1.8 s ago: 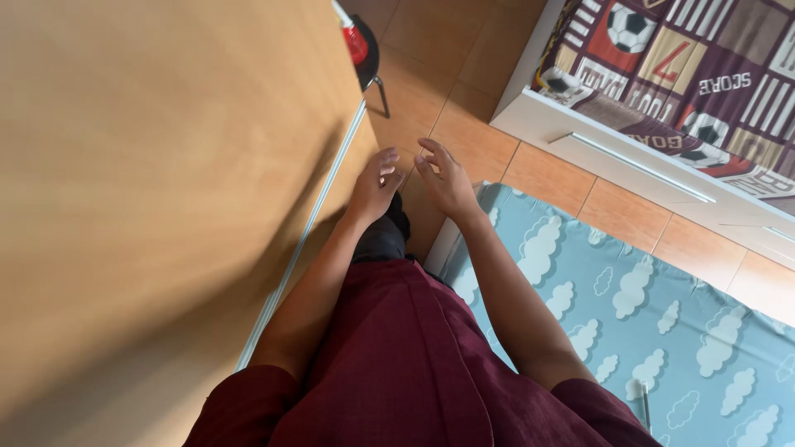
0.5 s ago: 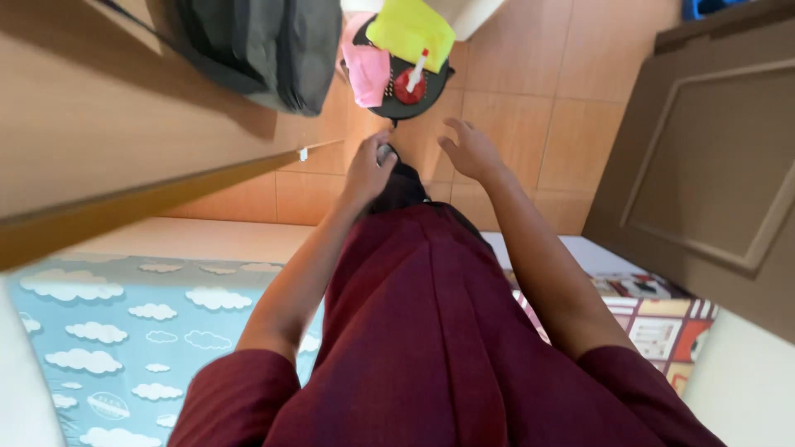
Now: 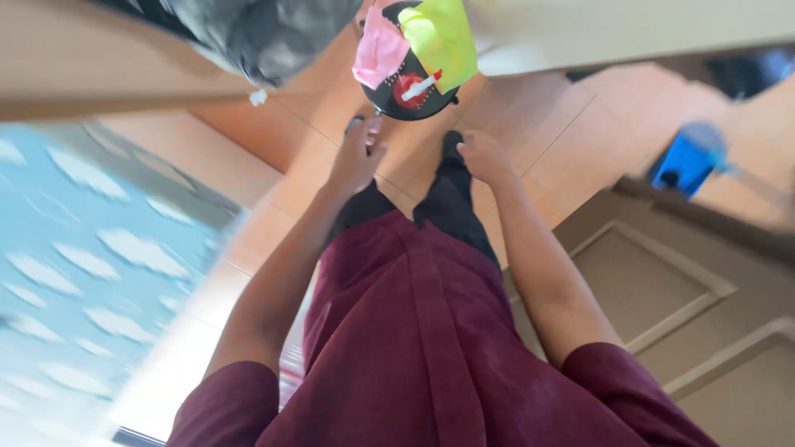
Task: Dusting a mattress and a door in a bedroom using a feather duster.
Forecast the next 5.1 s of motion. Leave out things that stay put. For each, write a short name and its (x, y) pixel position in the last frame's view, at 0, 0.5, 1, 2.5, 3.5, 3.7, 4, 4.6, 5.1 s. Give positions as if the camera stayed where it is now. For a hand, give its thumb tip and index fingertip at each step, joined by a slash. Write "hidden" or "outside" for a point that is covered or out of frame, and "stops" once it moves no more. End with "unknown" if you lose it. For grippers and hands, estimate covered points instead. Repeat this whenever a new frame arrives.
neon yellow-green cloth: (442, 40) (442, 40) (451, 28) (372, 345) (413, 368) (421, 401) (403, 362) (406, 278) (392, 298)
left hand: (385, 146)/(377, 122) (444, 175)/(429, 160) (445, 197)/(432, 189) (379, 395)/(336, 384) (400, 397)/(384, 377) (402, 396)/(401, 377) outside/(323, 422) (393, 301)/(397, 273) (370, 331)/(373, 292)
right hand: (459, 147)/(468, 134) (482, 93)/(490, 75) (453, 65)/(467, 55) (359, 324)/(351, 299) (367, 352)/(353, 336) (424, 412)/(369, 395) (414, 363)/(397, 340) (405, 271)/(389, 255) (401, 267)/(374, 249)

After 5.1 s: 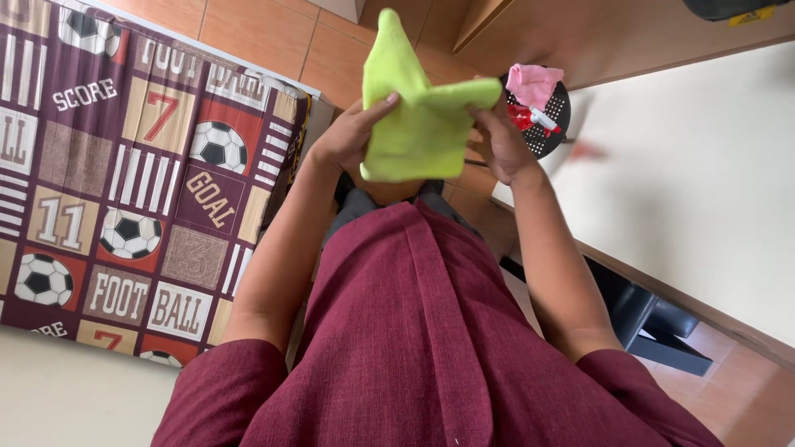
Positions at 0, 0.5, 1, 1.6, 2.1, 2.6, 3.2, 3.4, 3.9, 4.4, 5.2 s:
neon yellow-green cloth: (416, 118) (406, 123) (418, 114) (423, 96) (441, 77) (456, 113) (435, 151) (485, 18) (445, 96) (473, 179) (547, 109)
red spray bottle: (528, 118) (528, 118) (528, 118) (528, 118) (528, 118) (528, 118) (528, 118) (528, 118) (528, 118) (528, 118) (544, 124)
left hand: (391, 95)/(410, 97) (325, 94)/(381, 119) (368, 94)/(384, 87) (384, 129)/(344, 46) (372, 79)/(393, 66) (356, 102)/(410, 105) (406, 134)/(410, 137) (414, 61)/(424, 41) (370, 57)/(413, 60) (436, 137)/(430, 140) (522, 124)/(525, 122)
right hand: (468, 113)/(460, 86) (449, 96)/(434, 77) (474, 103)/(467, 99) (457, 131)/(472, 83) (492, 78)/(476, 67) (535, 102)/(519, 76) (485, 136)/(483, 131) (553, 79)/(589, 16) (560, 74)/(524, 71) (515, 178)/(506, 174) (513, 198)/(515, 191)

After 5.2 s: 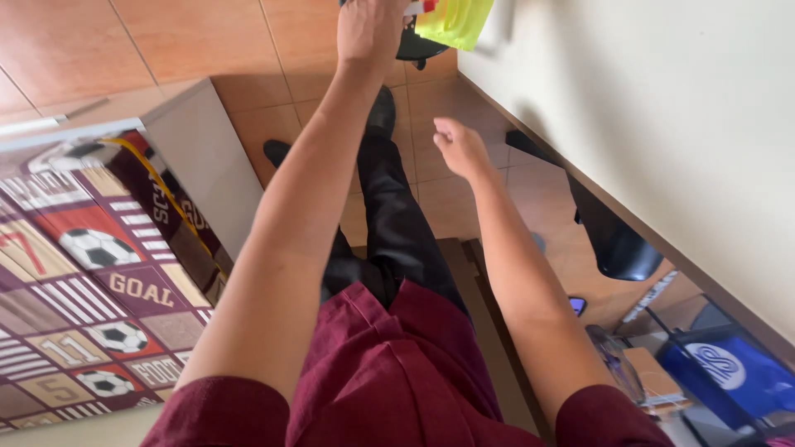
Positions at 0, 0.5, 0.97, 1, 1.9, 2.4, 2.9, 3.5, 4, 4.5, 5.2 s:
red spray bottle: (416, 7) (177, 180) outside outside outside outside outside stops
left hand: (392, 17)/(394, 10) (232, 172)/(195, 148) outside outside outside outside outside outside outside outside outside
right hand: (435, 135)/(437, 118) (256, 214)/(217, 134) outside outside outside outside outside (178, 7)/(194, 22) outside outside outside

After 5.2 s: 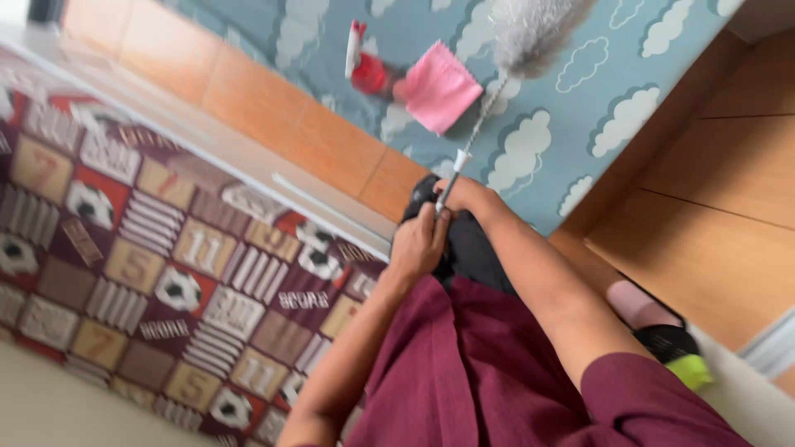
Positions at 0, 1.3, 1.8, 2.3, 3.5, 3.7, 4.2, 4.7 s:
white feather duster: (519, 52) (296, 312) outside outside outside outside outside (71, 257)
left hand: (446, 211)/(435, 217) (181, 223)/(164, 227) (110, 187)/(116, 196) (131, 157)/(140, 163) (8, 110)/(22, 119) outside outside/(13, 132) outside/(17, 128)
right hand: (443, 207)/(436, 194) (249, 179)/(253, 176) (57, 35)/(78, 34) (23, 4)/(36, 7) outside outside outside (1, 182)/(16, 192)

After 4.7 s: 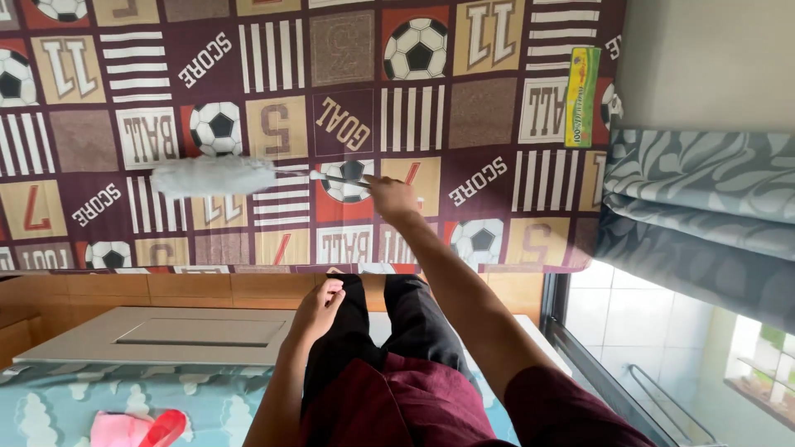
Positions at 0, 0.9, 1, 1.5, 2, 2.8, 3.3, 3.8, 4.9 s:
white feather duster: (238, 175) (147, 225) (205, 165) (289, 189) (517, 134) (349, 132) (162, 311) (233, 183) (149, 109)
left hand: (342, 292)/(339, 285) (217, 300)/(223, 294) (211, 299)/(215, 293) (281, 320)/(282, 313) (287, 356)/(286, 350) (266, 342)/(269, 335) (272, 340)/(276, 335) (264, 324)/(268, 321) (167, 334)/(174, 330)
right hand: (379, 191)/(373, 179) (292, 255)/(294, 251) (343, 245)/(346, 239) (365, 302)/(374, 298) (460, 230)/(457, 244) (374, 259)/(378, 256) (316, 313)/(323, 302) (342, 275)/(341, 261) (260, 229)/(261, 214)

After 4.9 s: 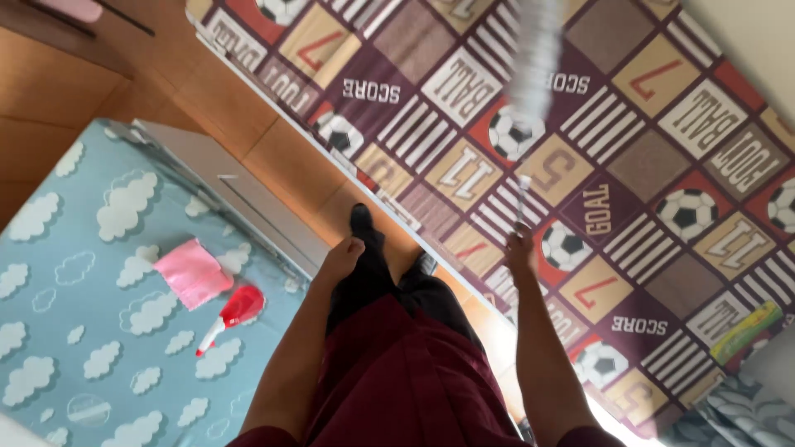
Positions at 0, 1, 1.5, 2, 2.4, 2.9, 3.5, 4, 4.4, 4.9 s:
white feather duster: (532, 93) outside (300, 6) outside outside outside outside outside (375, 40) (354, 47)
left hand: (362, 243)/(359, 241) (251, 143)/(254, 144) (286, 128)/(286, 128) (211, 60)/(214, 61) (143, 2)/(148, 7) (154, 10)/(161, 20) outside outside (185, 20)/(182, 30) (187, 30)/(188, 36)
right hand: (511, 235)/(514, 223) (419, 132)/(429, 124) (400, 125)/(407, 114) (411, 56)/(404, 58) (356, 36)/(364, 35) (292, 70)/(297, 69) (189, 76)/(181, 81) (238, 84)/(231, 87) (283, 115)/(284, 112) (277, 142)/(272, 152)

